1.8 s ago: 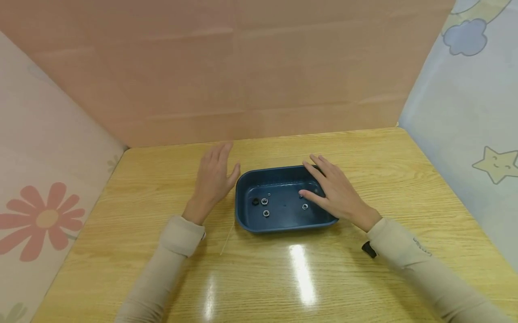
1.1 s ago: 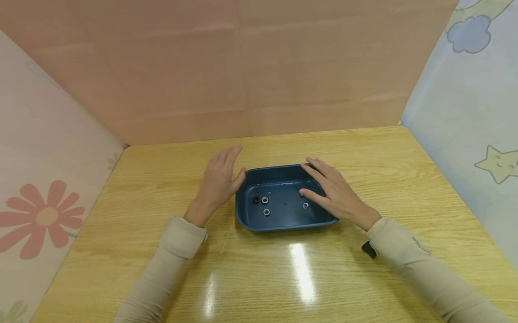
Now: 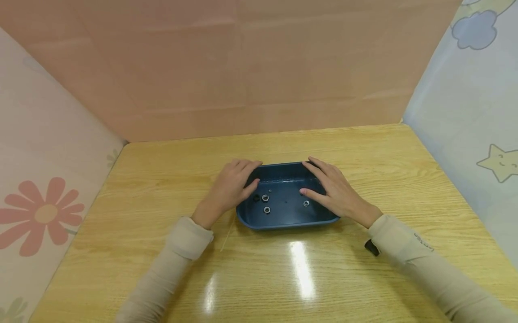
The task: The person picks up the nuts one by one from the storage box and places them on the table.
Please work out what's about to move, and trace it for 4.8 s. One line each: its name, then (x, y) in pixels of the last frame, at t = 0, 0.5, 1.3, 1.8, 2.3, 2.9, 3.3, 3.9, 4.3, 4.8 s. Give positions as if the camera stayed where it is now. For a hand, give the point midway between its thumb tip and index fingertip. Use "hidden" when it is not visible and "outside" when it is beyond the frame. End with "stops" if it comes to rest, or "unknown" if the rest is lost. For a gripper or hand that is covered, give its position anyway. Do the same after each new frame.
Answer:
tiny metal nut: (270, 190) (270, 190) hidden hidden hidden hidden hidden hidden hidden (245, 174)
left hand: (264, 172) (272, 183) (276, 189) (273, 192) (274, 192) (272, 191) (275, 189) (270, 185) (264, 182) (248, 175)

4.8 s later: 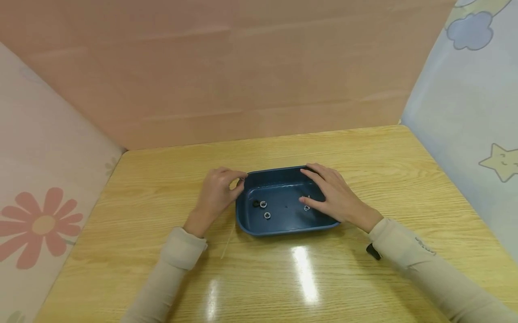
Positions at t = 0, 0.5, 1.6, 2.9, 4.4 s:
tiny metal nut: (244, 179) (227, 176) (203, 178) hidden hidden
left hand: (248, 179) (230, 177) (205, 179) (195, 188) (207, 179)

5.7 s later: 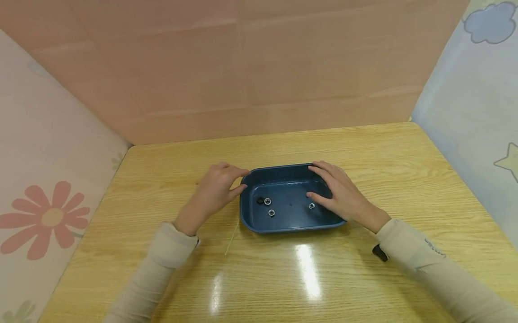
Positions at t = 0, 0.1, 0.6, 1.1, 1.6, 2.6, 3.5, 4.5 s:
left hand: (251, 182) (253, 182) (262, 189) (265, 192) (267, 195) (269, 202) (266, 203) (270, 198)

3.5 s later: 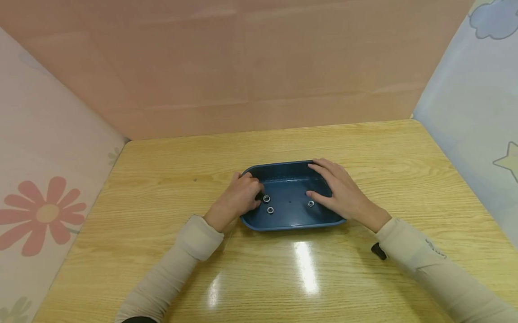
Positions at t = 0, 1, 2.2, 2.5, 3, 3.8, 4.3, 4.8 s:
black hex nut: (260, 196) (262, 192) (249, 177) (239, 174) (225, 171) (205, 175) (192, 179) (183, 181)
left hand: (265, 201) (269, 196) (255, 179) (245, 176) (230, 174) (210, 178) (195, 181) (186, 184)

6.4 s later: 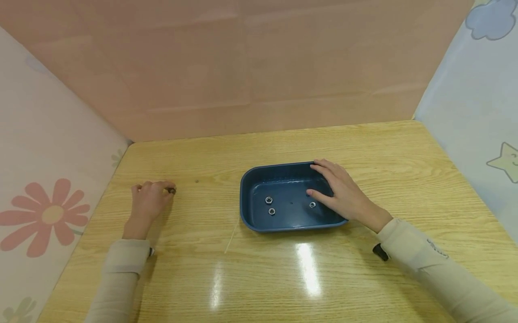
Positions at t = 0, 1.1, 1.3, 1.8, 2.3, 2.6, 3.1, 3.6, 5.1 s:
left hand: (174, 193) (175, 194) (175, 193) (177, 188) (191, 184) (201, 181) (214, 180) (227, 179) (260, 187)

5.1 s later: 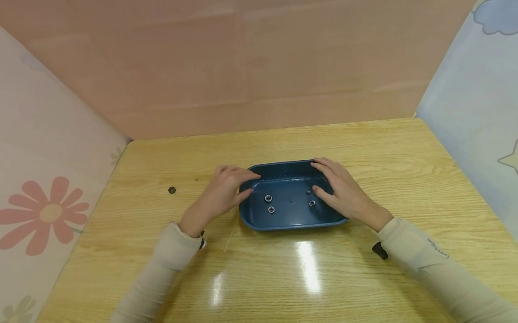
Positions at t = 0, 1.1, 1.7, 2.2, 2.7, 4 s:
left hand: (259, 186) (272, 193) (276, 197) (277, 199) (276, 201) (273, 202)

